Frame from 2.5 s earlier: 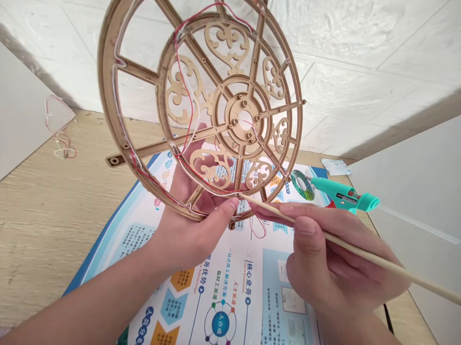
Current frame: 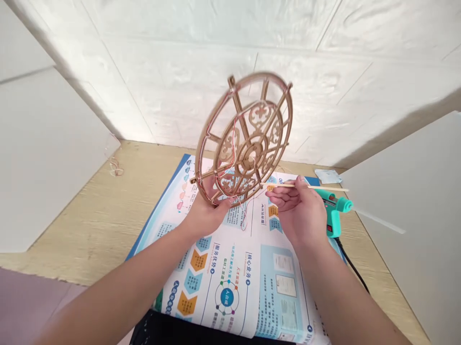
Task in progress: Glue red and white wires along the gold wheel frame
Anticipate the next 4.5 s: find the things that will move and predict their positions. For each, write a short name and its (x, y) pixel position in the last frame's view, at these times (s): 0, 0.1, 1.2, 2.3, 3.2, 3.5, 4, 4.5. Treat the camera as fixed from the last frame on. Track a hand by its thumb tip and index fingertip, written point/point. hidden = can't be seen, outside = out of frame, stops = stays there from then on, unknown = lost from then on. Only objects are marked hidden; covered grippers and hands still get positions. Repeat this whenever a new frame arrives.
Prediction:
gold wheel frame with red and white wires: (249, 147) (247, 151) (241, 192) stops
thin wooden stick: (305, 187) (309, 185) (276, 196) (279, 194) (293, 198) (294, 199) (293, 200) (297, 202)
left hand: (237, 196)/(228, 166) (237, 197)/(225, 163) (237, 207)/(240, 210) (238, 211)/(241, 217) (236, 209)/(239, 217) (233, 208)/(236, 218) stops
right hand: (293, 168)/(285, 185) (296, 165)/(288, 184) (275, 183)/(264, 195) (265, 182)/(258, 198) (269, 189)/(259, 204) (265, 191)/(256, 204) (265, 191)/(257, 208) (261, 192)/(257, 211)

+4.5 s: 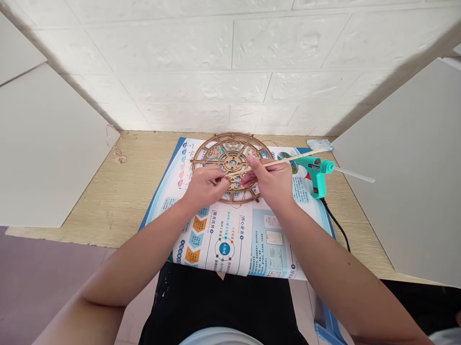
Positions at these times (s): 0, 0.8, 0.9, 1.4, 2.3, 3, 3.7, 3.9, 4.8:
thin wooden stick: (276, 162) (275, 163) (273, 161) (260, 163) (259, 165) (260, 164) (255, 167) (253, 167) (278, 160)
left hand: (226, 177)/(227, 187) (225, 178)/(227, 191) (228, 180)/(231, 192) (231, 184)/(239, 192) (230, 186)/(240, 196) (228, 188)/(237, 200) (235, 184)/(240, 178) (228, 177)/(237, 171) (184, 147)/(176, 129)
right hand: (244, 156)/(244, 175) (244, 155)/(246, 177) (247, 151)/(247, 175) (246, 145)/(251, 175) (246, 150)/(248, 177) (243, 153)/(246, 176) (247, 149)/(251, 173) (248, 147)/(251, 172) (252, 148)/(245, 158)

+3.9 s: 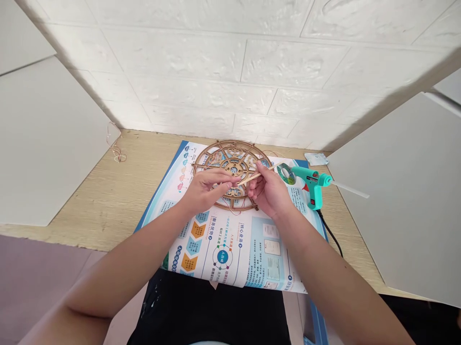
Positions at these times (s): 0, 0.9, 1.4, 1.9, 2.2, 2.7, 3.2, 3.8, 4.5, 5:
gold wheel frame with red and white wires: (233, 171) (233, 171) (235, 167) (234, 157) (234, 152) (225, 139) (228, 135) (233, 125) (228, 122) (194, 89)
thin wooden stick: (256, 175) (282, 171) (267, 184) (262, 177) (282, 183) (297, 171) (294, 173) (295, 176) (288, 177) (263, 183)
left hand: (233, 184)/(242, 179) (189, 150)/(181, 133) (203, 152)/(201, 146) (224, 173)/(231, 153) (204, 157)/(212, 147) (178, 136)/(207, 138) (231, 196)/(241, 175) (232, 174)/(229, 172) (220, 165)/(216, 166) (187, 150)/(180, 153)
right hand: (253, 156)/(254, 180) (258, 158)/(249, 167) (238, 176)/(237, 171) (244, 174)/(242, 162) (259, 167)/(265, 154) (265, 155)/(262, 159) (270, 154)/(267, 157) (268, 154)/(266, 157) (260, 157)/(259, 157) (239, 184)/(232, 177)

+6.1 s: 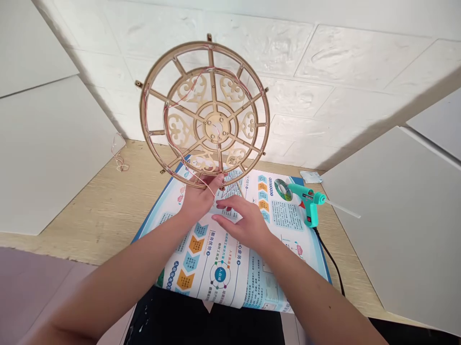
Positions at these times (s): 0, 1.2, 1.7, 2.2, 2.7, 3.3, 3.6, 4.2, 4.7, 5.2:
gold wheel frame with red and white wires: (212, 121) (231, 142) (235, 143) (237, 144) (240, 142) (240, 143) (240, 145) (239, 143) (226, 128) (200, 115)
thin wooden stick: (241, 193) (241, 193) (241, 193) (241, 193) (241, 193) (241, 193) (241, 193) (243, 196) (245, 199) (279, 201)
left hand: (225, 173)/(223, 173) (235, 187)/(237, 186) (236, 191)/(238, 188) (238, 192)/(240, 185) (238, 194)/(239, 186) (237, 195)/(238, 192) (236, 195)/(237, 194) (236, 191)/(235, 188) (231, 183)/(226, 178) (217, 170)/(212, 162)
right hand: (214, 216)/(215, 209) (242, 191)/(238, 190) (241, 191)/(238, 190) (241, 192)/(238, 195) (239, 191)/(239, 194) (238, 192)/(238, 194) (238, 192)/(237, 194) (238, 189)/(237, 188) (251, 206)/(252, 207) (267, 203)/(260, 194)

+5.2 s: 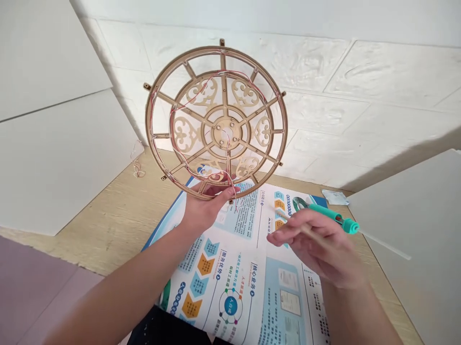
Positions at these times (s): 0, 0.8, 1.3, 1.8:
gold wheel frame with red and white wires: (223, 129) (251, 146) (254, 149) (255, 150)
thin wooden stick: (317, 238) (324, 245) (316, 244) (315, 245)
left hand: (236, 188)/(230, 178) (251, 205)/(250, 196) (253, 206)/(252, 201) (251, 207)/(250, 195)
right hand: (296, 235)/(288, 222) (277, 216)/(270, 210) (271, 216)/(264, 211) (272, 217)/(263, 213)

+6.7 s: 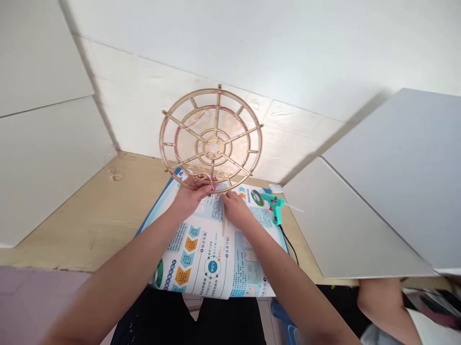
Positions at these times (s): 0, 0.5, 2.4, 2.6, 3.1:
gold wheel frame with red and white wires: (212, 145) (217, 154) (229, 170) stops
teal hot glue gun: (274, 204) (274, 204) hidden (259, 208) (259, 207)
left hand: (217, 186)/(209, 180) (221, 190)/(213, 184) (230, 202)/(223, 191) stops
right hand: (217, 205)/(219, 199) (281, 219)/(285, 223) unknown

